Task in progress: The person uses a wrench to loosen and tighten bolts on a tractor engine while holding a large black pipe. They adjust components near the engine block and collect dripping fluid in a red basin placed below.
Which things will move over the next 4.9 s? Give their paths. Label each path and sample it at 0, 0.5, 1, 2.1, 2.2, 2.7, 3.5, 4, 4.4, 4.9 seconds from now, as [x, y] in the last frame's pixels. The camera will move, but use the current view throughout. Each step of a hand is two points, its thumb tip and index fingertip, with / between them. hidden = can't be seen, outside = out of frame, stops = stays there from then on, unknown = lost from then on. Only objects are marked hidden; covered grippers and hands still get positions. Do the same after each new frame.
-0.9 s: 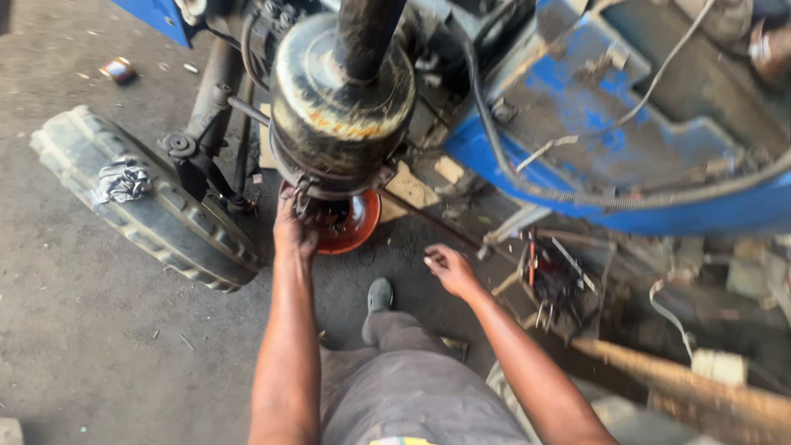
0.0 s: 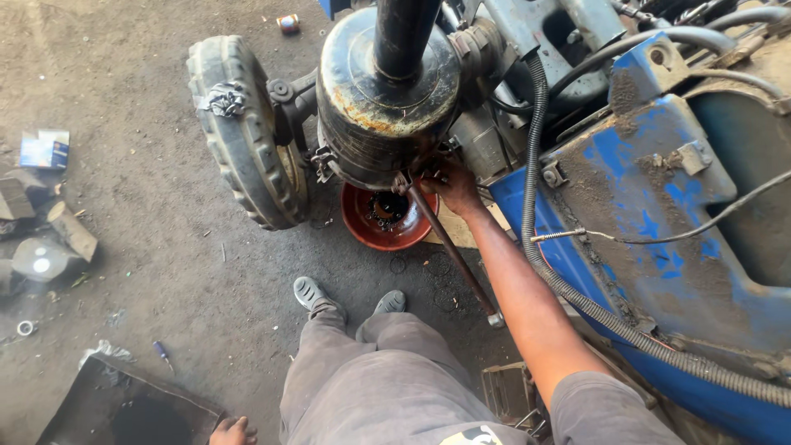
left hand: [251, 402]/[250, 405] [248, 343]/[248, 341] [178, 320]/[183, 319] [216, 348]/[223, 344] [201, 336]/[209, 331] [163, 306]/[172, 301] [190, 319]/[197, 313] [248, 352]/[252, 347] [231, 346]/[235, 340] [238, 336]/[242, 330]
right hand: [420, 177]/[422, 170] [419, 173]/[423, 171] [415, 166]/[430, 168] [428, 183]/[431, 169] [428, 183]/[430, 174] [428, 185]/[433, 177] [428, 184]/[435, 171] [422, 172]/[429, 169] [421, 178]/[433, 163] [421, 157]/[426, 168]

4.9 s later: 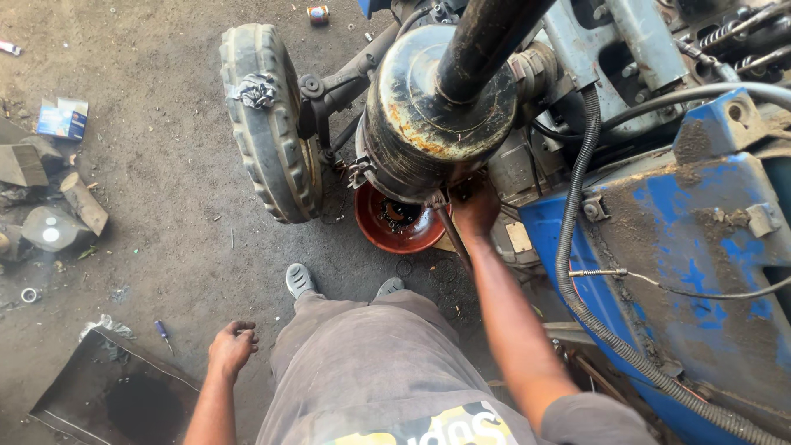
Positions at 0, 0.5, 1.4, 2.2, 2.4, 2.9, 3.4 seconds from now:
right hand: [453, 171]/[456, 182] [458, 198]/[461, 190] [459, 195]/[459, 185] [457, 196]/[465, 180] [455, 193]/[459, 180] [456, 195]/[467, 178] [451, 199]/[463, 188]

